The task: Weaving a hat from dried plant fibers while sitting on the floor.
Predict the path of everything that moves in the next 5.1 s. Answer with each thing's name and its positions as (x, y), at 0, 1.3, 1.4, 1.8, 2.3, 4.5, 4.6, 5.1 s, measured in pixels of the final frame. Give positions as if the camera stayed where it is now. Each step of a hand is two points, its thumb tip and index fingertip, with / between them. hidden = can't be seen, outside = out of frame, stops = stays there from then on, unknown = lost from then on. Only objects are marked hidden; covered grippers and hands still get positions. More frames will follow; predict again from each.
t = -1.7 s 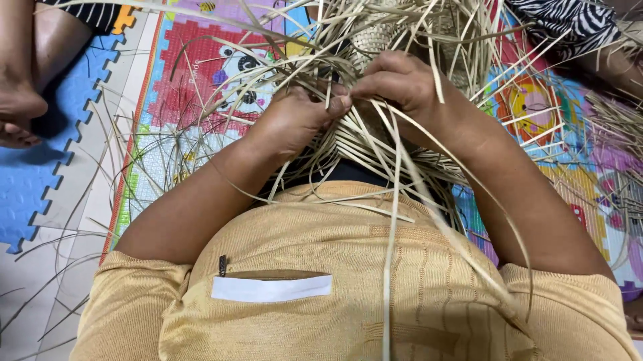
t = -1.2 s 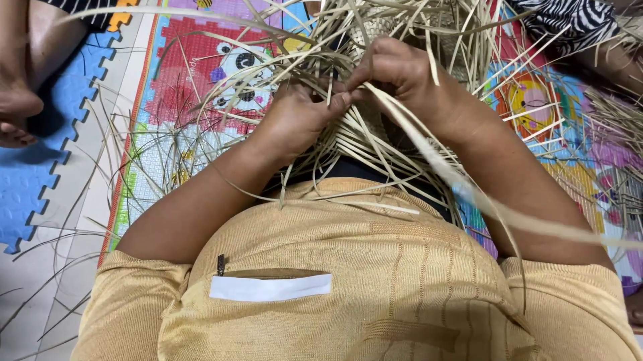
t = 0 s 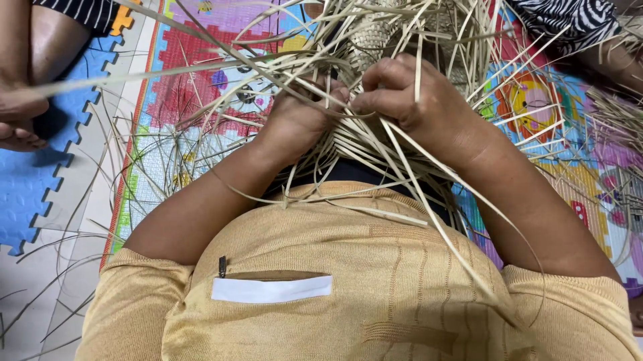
partly woven straw hat on a wooden form: (397, 62) (407, 63) (413, 60) (406, 60) (407, 64) (414, 69) (409, 71) (408, 84)
left hand: (345, 91)/(347, 94) (344, 100)/(343, 110) (350, 93)/(352, 96) (348, 93)/(348, 81) (354, 87)/(351, 92) (355, 60)/(350, 57) (318, 12)/(310, 24) (186, 37)/(216, 42)
right hand: (362, 107)/(354, 99) (361, 87)/(355, 80) (343, 70)/(347, 62) (353, 75)/(353, 66) (364, 89)/(366, 83) (379, 144)/(356, 148) (396, 157)/(374, 150) (414, 167)/(413, 175)

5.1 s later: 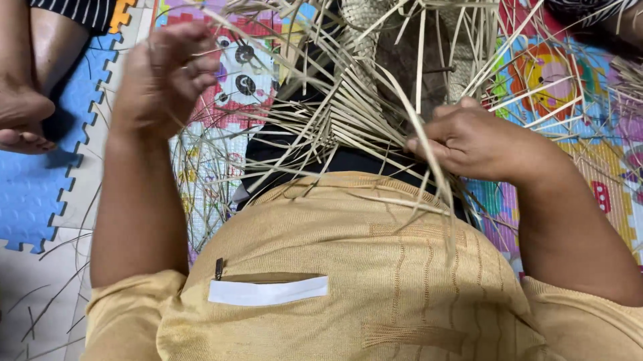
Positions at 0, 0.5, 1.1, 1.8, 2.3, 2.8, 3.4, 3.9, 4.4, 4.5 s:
partly woven straw hat on a wooden form: (404, 65) (408, 57) (400, 51) (402, 47) (398, 46) (401, 46) (400, 44) (399, 44) (400, 37) (399, 37)
left hand: (164, 29)/(200, 33) (10, 157)/(31, 168) (326, 93)/(324, 103) (320, 92)/(324, 98) (321, 94)/(324, 98) (317, 98)/(317, 101) (324, 89)/(320, 101) (324, 83)/(322, 84) (325, 80)/(332, 68) (328, 84)/(325, 85)
right hand: (412, 153)/(412, 161) (480, 143)/(488, 154) (355, 89)/(349, 85) (346, 90)/(346, 80) (353, 91)/(350, 71) (311, 86)/(321, 72) (314, 79)/(317, 78) (321, 78)/(320, 69) (326, 110)/(328, 85) (330, 102)/(328, 86)

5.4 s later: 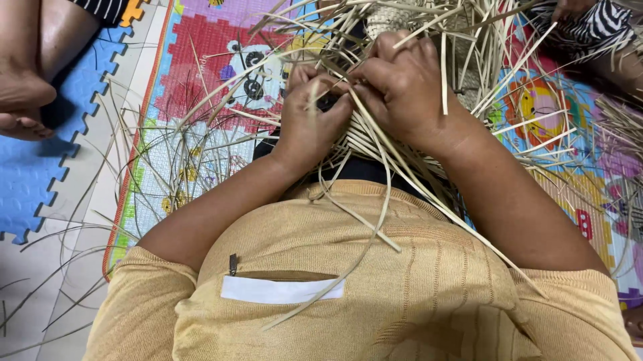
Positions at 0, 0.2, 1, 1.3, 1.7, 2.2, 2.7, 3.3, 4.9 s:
partly woven straw hat on a wooden form: (412, 62) (414, 61) (415, 65) (411, 71) (410, 79) (406, 78) (402, 78) (403, 73) (412, 87)
left hand: (356, 92)/(351, 92) (360, 98)/(349, 102) (354, 99)/(359, 83) (357, 89)/(361, 92) (299, 1)/(293, 22) outside (331, 90)/(318, 98) (339, 101)/(344, 105) (337, 97)/(341, 100)
right hand: (353, 86)/(356, 75) (360, 94)/(363, 82) (353, 100)/(356, 85) (371, 156)/(358, 157) (449, 194)/(431, 187) (519, 213)/(507, 216) (418, 133)/(418, 97) (365, 148)/(360, 113) unknown

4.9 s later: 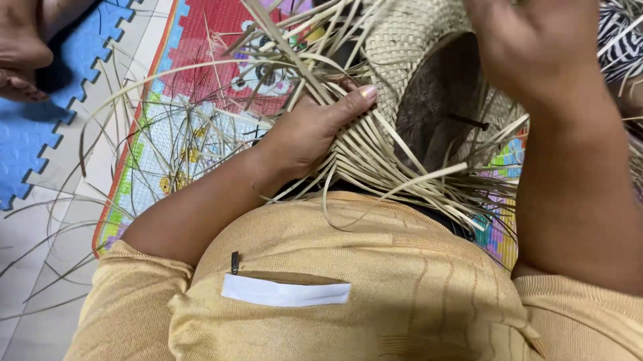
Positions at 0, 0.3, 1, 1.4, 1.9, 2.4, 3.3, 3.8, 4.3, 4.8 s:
partly woven straw hat on a wooden form: (437, 90) (435, 87) (438, 88) (438, 85) (441, 87) (442, 86) (440, 97) (426, 83) stops
left hand: (377, 93)/(375, 97) (375, 90)/(381, 104) (373, 86)/(394, 86) (376, 85)/(393, 88) (384, 63)/(385, 64) (383, 103)/(376, 102) (387, 112)/(392, 96) (314, 114)/(317, 124) (188, 108)/(189, 114) (202, 116)/(204, 118)

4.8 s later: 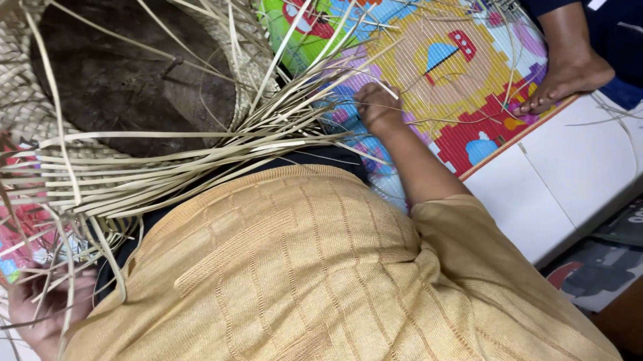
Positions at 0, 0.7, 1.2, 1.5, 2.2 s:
left hand: (34, 267)/(39, 267) (7, 267)/(11, 279) outside outside (123, 196)/(124, 161)
right hand: (363, 104)/(355, 105) (434, 41)/(436, 50) (407, 26)/(407, 36) (363, 56)/(367, 60) (169, 174)/(165, 177)

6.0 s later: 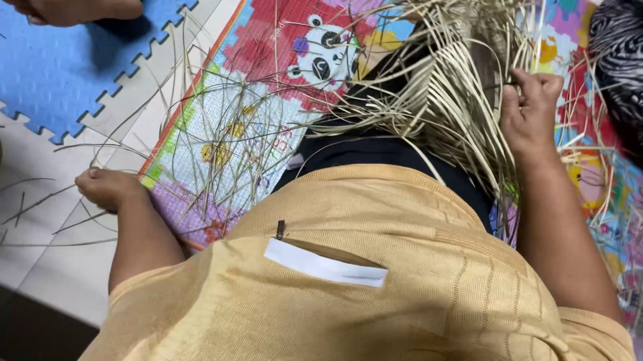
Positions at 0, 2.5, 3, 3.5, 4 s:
partly woven straw hat on a wooden form: (477, 65) outside outside outside (397, 1)
right hand: (513, 85)/(521, 62) outside outside outside outside

